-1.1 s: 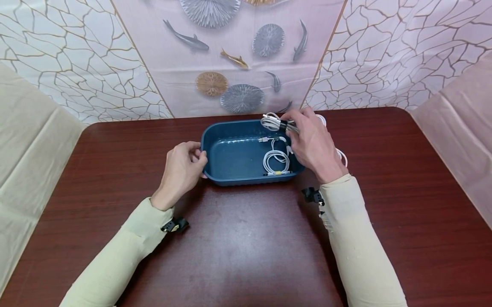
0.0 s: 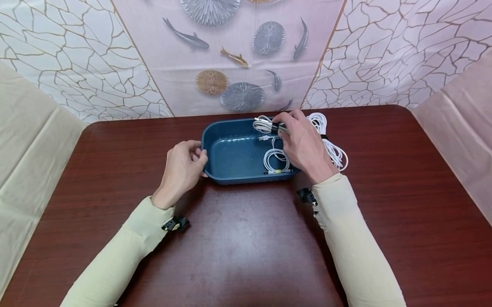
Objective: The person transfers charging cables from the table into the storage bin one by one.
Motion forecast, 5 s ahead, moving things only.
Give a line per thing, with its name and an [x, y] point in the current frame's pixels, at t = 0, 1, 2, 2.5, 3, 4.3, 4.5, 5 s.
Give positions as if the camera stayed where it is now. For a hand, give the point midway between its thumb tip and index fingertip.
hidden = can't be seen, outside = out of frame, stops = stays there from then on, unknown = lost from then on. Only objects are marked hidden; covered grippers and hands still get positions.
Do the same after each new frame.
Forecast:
small white cable bundle with black strap: [274, 128] [268, 131] [265, 134] [260, 134] [259, 135] [258, 139] stops
right hand: [283, 127] [276, 130] [272, 132] [267, 131] [266, 133] [265, 138] stops

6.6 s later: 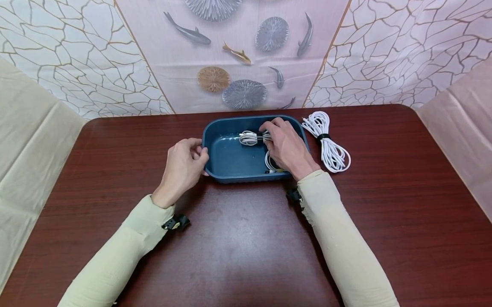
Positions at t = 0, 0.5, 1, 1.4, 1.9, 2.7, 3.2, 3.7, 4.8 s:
right hand: [268, 136] [269, 135] [271, 134] [272, 134] [274, 133] [282, 130] [286, 128] [290, 127] [302, 124]

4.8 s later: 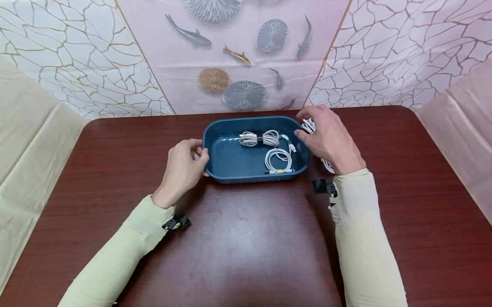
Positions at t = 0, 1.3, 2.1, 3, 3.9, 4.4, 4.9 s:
right hand: [302, 125] [318, 123] [323, 124] [327, 128] [328, 131] [326, 133] [327, 137]

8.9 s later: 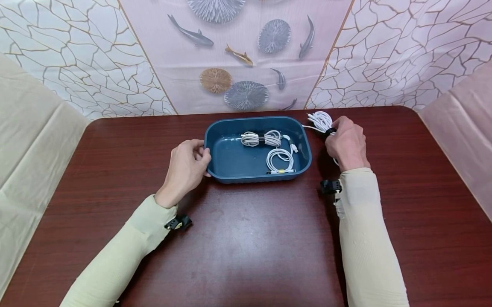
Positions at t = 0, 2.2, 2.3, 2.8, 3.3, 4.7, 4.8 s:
large white cable bundle with black strap: [330, 132] [335, 126] [335, 125] [337, 124] [337, 122] stops
right hand: [337, 132] [342, 124] [342, 124] [344, 122] [344, 120] [345, 117] [345, 116]

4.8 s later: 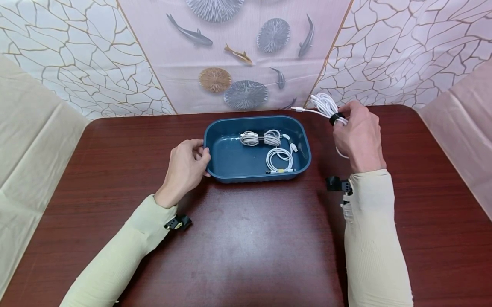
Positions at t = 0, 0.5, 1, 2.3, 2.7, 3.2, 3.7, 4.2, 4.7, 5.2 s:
large white cable bundle with black strap: [337, 119] [335, 116] [333, 115] [324, 115] [321, 115] [317, 116] [313, 116] [309, 117] [305, 117] [302, 118]
right hand: [344, 115] [343, 114] [341, 113] [332, 112] [329, 112] [324, 113] [321, 115] [316, 116] [312, 116] [308, 116]

